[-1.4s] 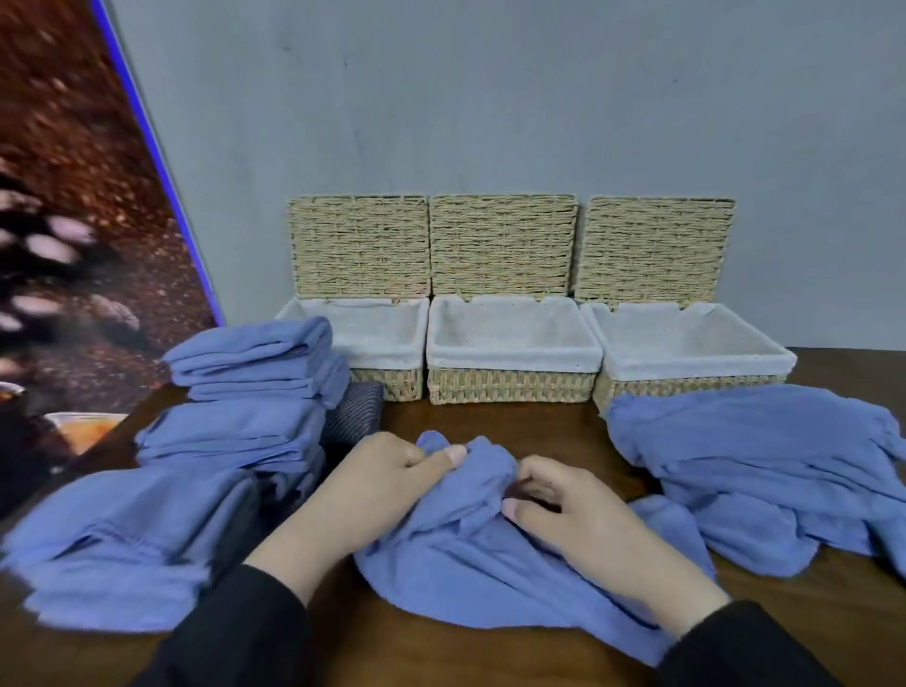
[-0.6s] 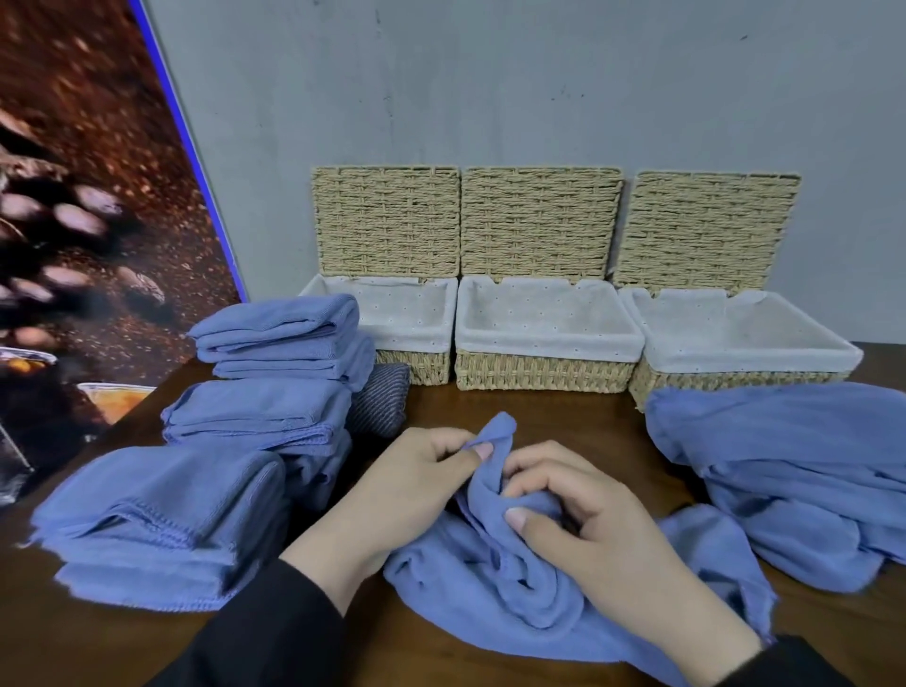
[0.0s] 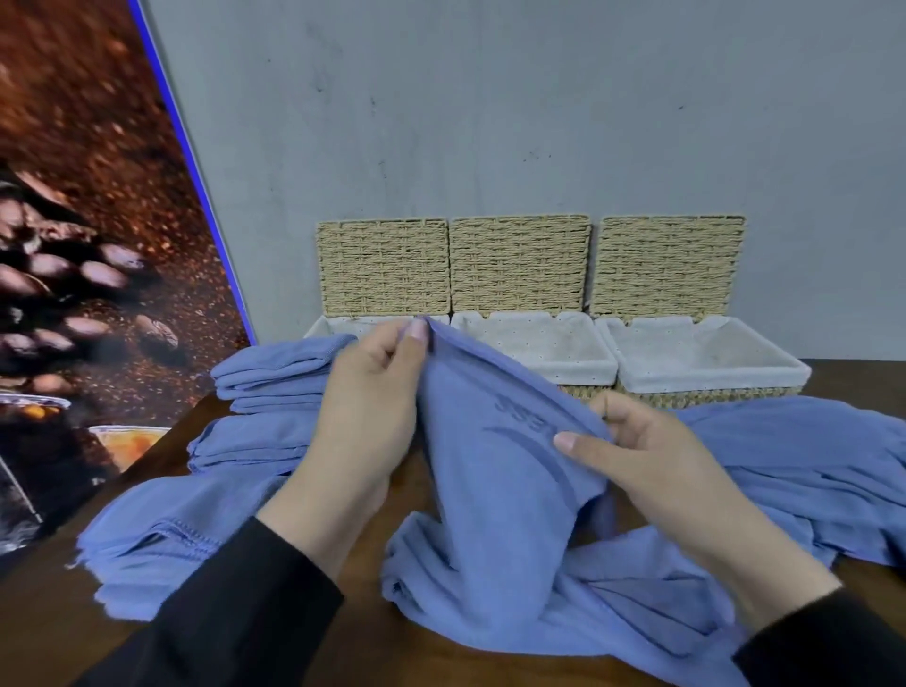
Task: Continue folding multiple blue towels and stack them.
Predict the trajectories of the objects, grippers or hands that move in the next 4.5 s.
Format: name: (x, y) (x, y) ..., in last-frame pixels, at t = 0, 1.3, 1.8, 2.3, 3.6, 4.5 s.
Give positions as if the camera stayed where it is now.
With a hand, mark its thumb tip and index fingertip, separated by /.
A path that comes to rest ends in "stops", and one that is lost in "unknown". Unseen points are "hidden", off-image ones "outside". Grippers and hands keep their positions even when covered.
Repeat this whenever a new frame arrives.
blue towel: (517, 552) (500, 487) (493, 500) (493, 498) (518, 436) (511, 433)
left hand: (423, 316)/(444, 356) (478, 444)/(494, 453) (459, 481)/(464, 489) (457, 525)/(481, 501) (528, 508)/(532, 487) (552, 484)/(545, 484)
right hand: (552, 444)/(578, 453) (547, 470)/(543, 467) (527, 504)/(533, 516) (511, 522)/(535, 530) (580, 471)/(593, 496) (559, 479)/(565, 498)

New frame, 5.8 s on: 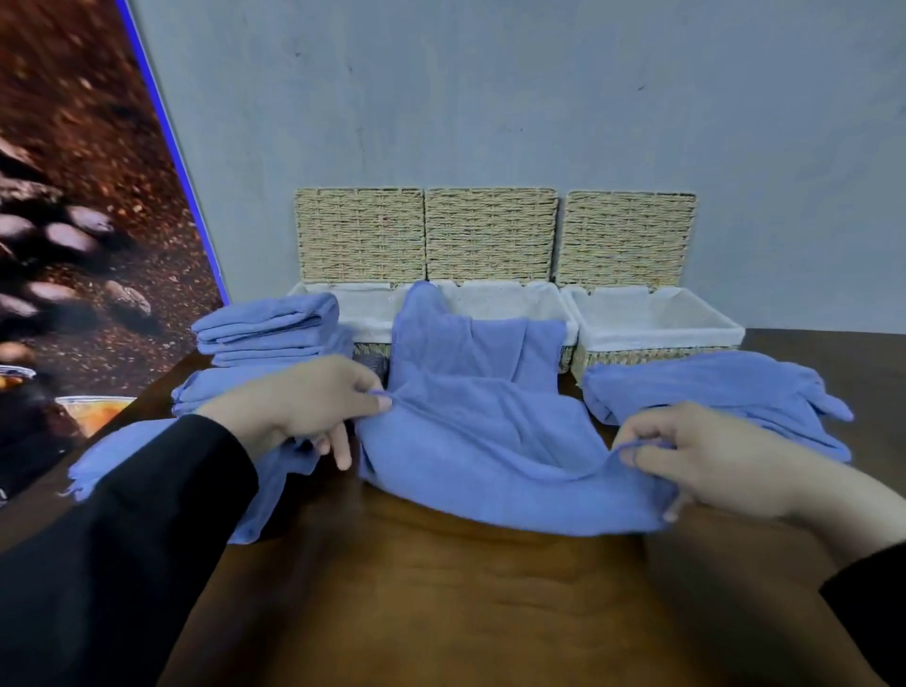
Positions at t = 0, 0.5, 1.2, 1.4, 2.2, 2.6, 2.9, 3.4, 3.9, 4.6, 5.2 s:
blue towel: (488, 425) (508, 367) (500, 466) (500, 466) (499, 455) (492, 489) (496, 486) (504, 480) (520, 476) (509, 438) (501, 479)
left hand: (387, 397)/(368, 418) (383, 361)/(419, 368) (441, 456)/(430, 470) (459, 389)/(458, 396) (446, 373)/(449, 358) (473, 402)/(486, 399) (475, 401)/(475, 422) (489, 376)/(496, 349) (546, 378)/(523, 387) (397, 304)/(383, 329) (381, 518)/(414, 494)
right hand: (621, 454)/(633, 474) (639, 410)/(618, 409) (566, 489)/(569, 504) (541, 400)/(537, 405) (502, 311)/(501, 314) (493, 411)/(496, 412) (511, 412)/(515, 373) (522, 419)/(522, 425) (538, 391)/(567, 412) (652, 307)/(650, 331) (608, 519)/(612, 541)

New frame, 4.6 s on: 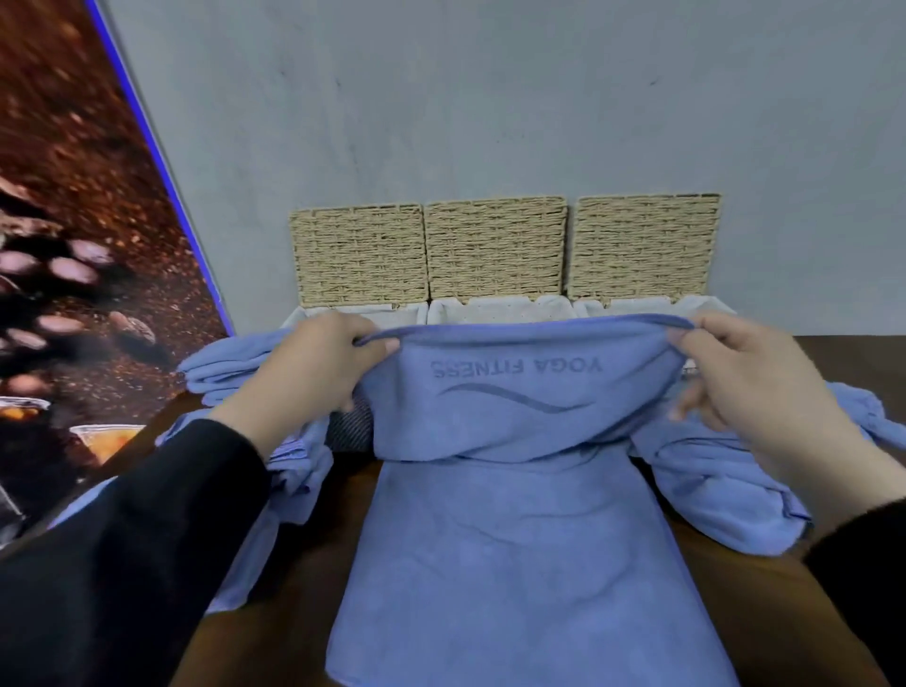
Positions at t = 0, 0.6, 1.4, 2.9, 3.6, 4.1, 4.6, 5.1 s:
blue towel: (517, 489) (510, 532) (505, 562) (472, 555) (424, 517) (403, 506) (490, 458) (523, 546)
left hand: (389, 337)/(375, 366) (378, 578)/(413, 551) outside/(389, 646) (444, 578)/(418, 639) (349, 380)/(323, 464) (254, 309)/(275, 374) (230, 247)/(253, 303) (280, 267)/(304, 301)
right hand: (677, 332)/(675, 359) (635, 583)/(641, 611) outside (578, 617)/(581, 618) (645, 560)/(644, 540) (748, 530)/(792, 574) (809, 253)/(816, 256) (793, 214)/(814, 190)

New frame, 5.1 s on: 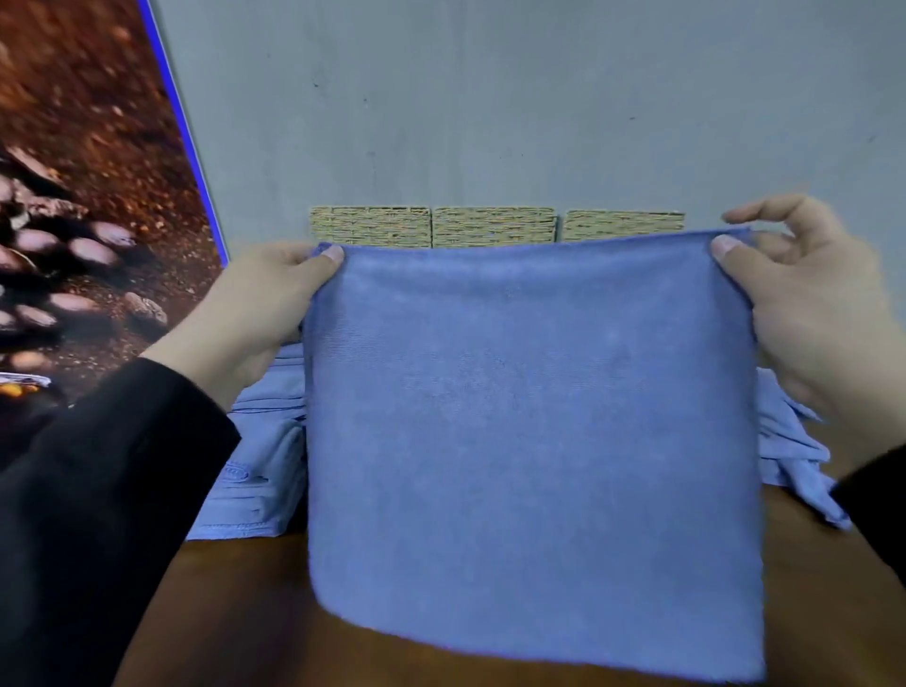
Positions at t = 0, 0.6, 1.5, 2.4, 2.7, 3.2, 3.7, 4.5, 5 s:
blue towel: (531, 446) (505, 546) (486, 510) (501, 535) (507, 524) (497, 495) (503, 523) (507, 515) (505, 505)
left hand: (343, 250)/(359, 278) (477, 503)/(474, 454) (447, 616)/(482, 566) (356, 483)/(335, 504) (425, 452)/(443, 425) (482, 510)/(476, 480) (470, 480)/(478, 461) (460, 543)/(470, 490) (473, 617)/(492, 567)
right hand: (716, 230)/(727, 214) (541, 530)/(523, 476) (583, 619)/(561, 591) (628, 460)/(630, 478) (586, 437)/(584, 422) (521, 517)/(524, 523) (521, 477)/(506, 434) (584, 580)/(559, 567) (575, 575)/(556, 563)

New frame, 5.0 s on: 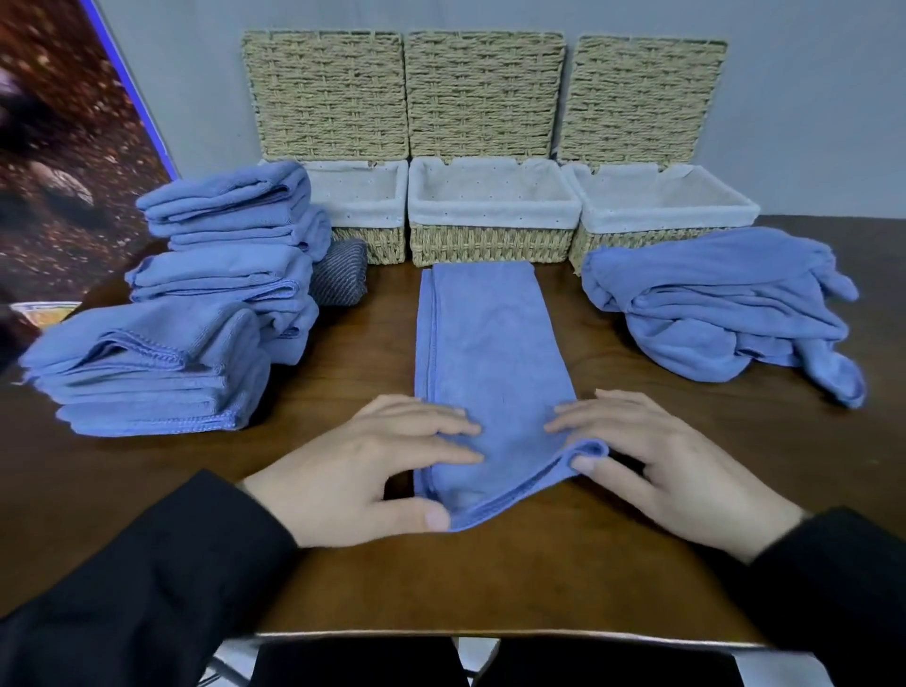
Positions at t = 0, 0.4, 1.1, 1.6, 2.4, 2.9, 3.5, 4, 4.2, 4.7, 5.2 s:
blue towel: (495, 390) (501, 389) (494, 363) (495, 367) (491, 349) (492, 345) (494, 339) (476, 303) (454, 271) (176, 187) (166, 186)
left hand: (458, 506)/(480, 453) (458, 424)/(460, 432) (426, 292)/(434, 282) (455, 353)/(469, 318) (442, 371)/(437, 362) (446, 318)/(459, 287) (473, 380)/(474, 305) (434, 257)/(424, 257) (399, 212)/(378, 197) (119, 160)/(120, 153) (156, 178)/(169, 219)
right hand: (572, 459)/(550, 447) (590, 382)/(565, 416) (541, 289)/(527, 290) (537, 352)/(510, 322) (546, 361)/(538, 357) (532, 322)/(520, 306) (517, 378)/(501, 315) (528, 261)/(521, 260) (509, 273)/(524, 219) (221, 157)/(243, 127) (208, 216)/(211, 192)

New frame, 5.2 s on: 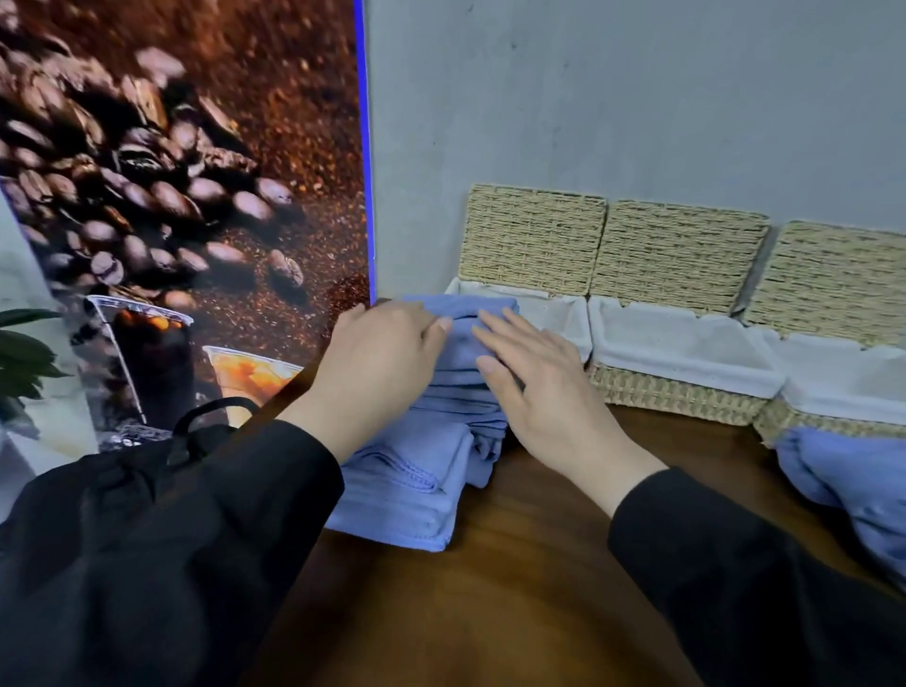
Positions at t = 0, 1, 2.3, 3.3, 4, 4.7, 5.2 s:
blue towel: (460, 329) (397, 352) stops
blue towel: (852, 467) outside outside (796, 579) (767, 524) (855, 489) (758, 491)
left hand: (443, 316)/(436, 347) (862, 498)/(839, 444) (714, 477)/(682, 484) (709, 488)/(739, 467) (682, 327)/(673, 343) (624, 283)/(608, 312) (651, 325)/(646, 317)
right hand: (483, 357)/(471, 328) (903, 496)/(901, 484) (744, 518)/(724, 497) (752, 523)/(751, 528) (785, 512)/(856, 552) outside (816, 372)/(822, 363)

